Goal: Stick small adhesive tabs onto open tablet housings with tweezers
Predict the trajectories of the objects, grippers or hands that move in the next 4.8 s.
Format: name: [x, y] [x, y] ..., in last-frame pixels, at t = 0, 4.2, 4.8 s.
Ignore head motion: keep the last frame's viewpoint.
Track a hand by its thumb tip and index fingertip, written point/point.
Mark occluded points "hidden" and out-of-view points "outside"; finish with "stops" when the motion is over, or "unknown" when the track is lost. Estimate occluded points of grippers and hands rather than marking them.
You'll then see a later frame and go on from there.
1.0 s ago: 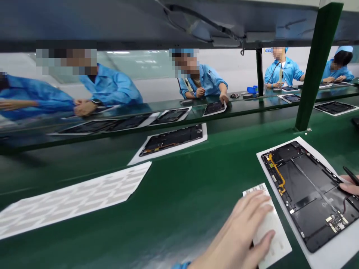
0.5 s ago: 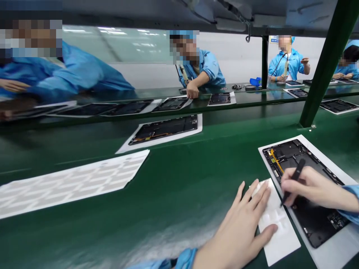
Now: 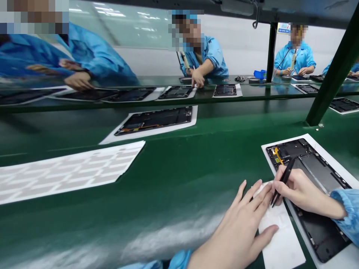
black tweezers: [283, 182] outside outside
small white sheet of adhesive tabs: [279, 228] [271, 211] [271, 211]
right hand: [270, 185]/[276, 191] [333, 227]/[342, 262] [330, 241]/[330, 261]

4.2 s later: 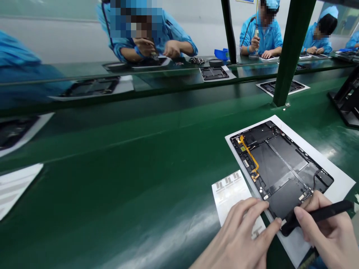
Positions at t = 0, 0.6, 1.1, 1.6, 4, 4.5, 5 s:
black tweezers: [319, 214] [322, 223] [314, 209] [311, 206] [268, 133] [277, 137] [288, 142]
open black tablet housing on white liner: [282, 87] [282, 87] [282, 87] [282, 87] [282, 87] [247, 95] [219, 95]
small white sheet of adhesive tabs: [237, 208] [237, 208] [237, 208] [237, 208] [234, 205] [237, 200] [240, 196]
right hand: [296, 205]/[305, 233] [294, 218]/[296, 234] [298, 216]/[296, 220] [294, 212]/[292, 220] [259, 137]/[261, 146] [222, 106]/[226, 101] [231, 103]/[236, 100]

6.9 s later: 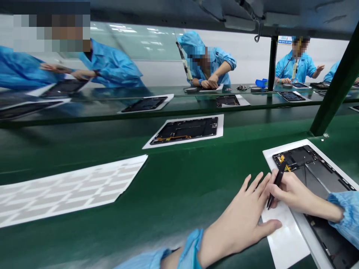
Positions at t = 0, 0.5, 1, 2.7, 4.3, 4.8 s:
black tweezers: [277, 184] [277, 184] [332, 194] outside outside outside
small white sheet of adhesive tabs: [283, 229] [285, 231] [285, 230] [277, 223] stops
left hand: [281, 227]/[278, 175] [282, 230]/[277, 184] [281, 221]/[283, 183] unknown
right hand: [266, 187]/[269, 195] [267, 188]/[270, 193] [314, 195]/[317, 204] [356, 266]/outside [341, 258]/outside [337, 261]/outside

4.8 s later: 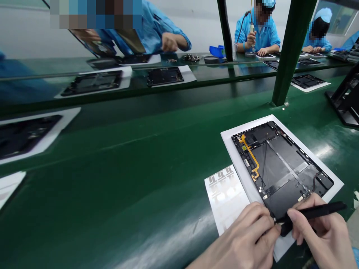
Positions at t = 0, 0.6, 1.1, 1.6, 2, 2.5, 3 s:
black tweezers: [314, 212] [319, 213] [316, 214] [325, 238] [325, 236] [312, 211] [307, 213]
right hand: [286, 211]/[291, 226] [294, 206]/[297, 229] [291, 208]/[298, 233] [291, 223]/[299, 244] [291, 226]/[296, 243] [297, 216]/[298, 235] [291, 218]/[287, 220]

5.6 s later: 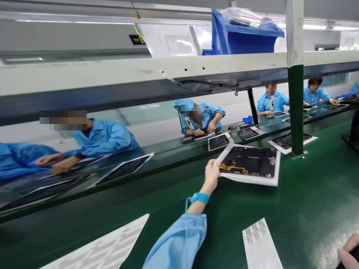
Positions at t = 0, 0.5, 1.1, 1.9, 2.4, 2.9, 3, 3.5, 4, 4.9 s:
black tweezers: hidden hidden [271, 167] hidden hidden [324, 207] [346, 230] [295, 199] [274, 212] [274, 210]
open black tablet housing on white liner: [250, 162] [225, 165] [189, 179] stops
open black tablet housing on white liner: [289, 141] [289, 141] [289, 141] [278, 144] [273, 146] [288, 193] [302, 208] [308, 222] stops
small white sheet of adhesive tabs: [262, 247] [262, 247] [266, 248] [265, 243] [265, 242] [269, 246] [269, 246] [280, 265] outside outside
left hand: [231, 158]/[230, 157] [213, 168]/[210, 165] outside/[273, 248] [261, 263]/[269, 245] [262, 266]/[270, 247] [258, 262]/[271, 244] [257, 261]/[270, 241] outside/[270, 228] outside/[272, 252] [267, 268]/[274, 256]

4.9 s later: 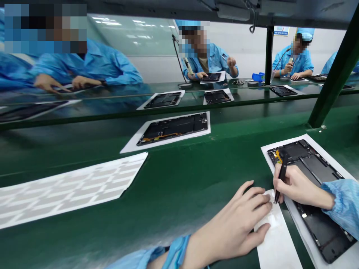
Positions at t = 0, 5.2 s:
black tweezers: [281, 178] outside
small white sheet of adhesive tabs: [275, 232] [266, 214]
left hand: [266, 225]/[274, 215] [288, 249]/[325, 247]
right hand: [272, 184]/[277, 186] [342, 232]/[349, 259]

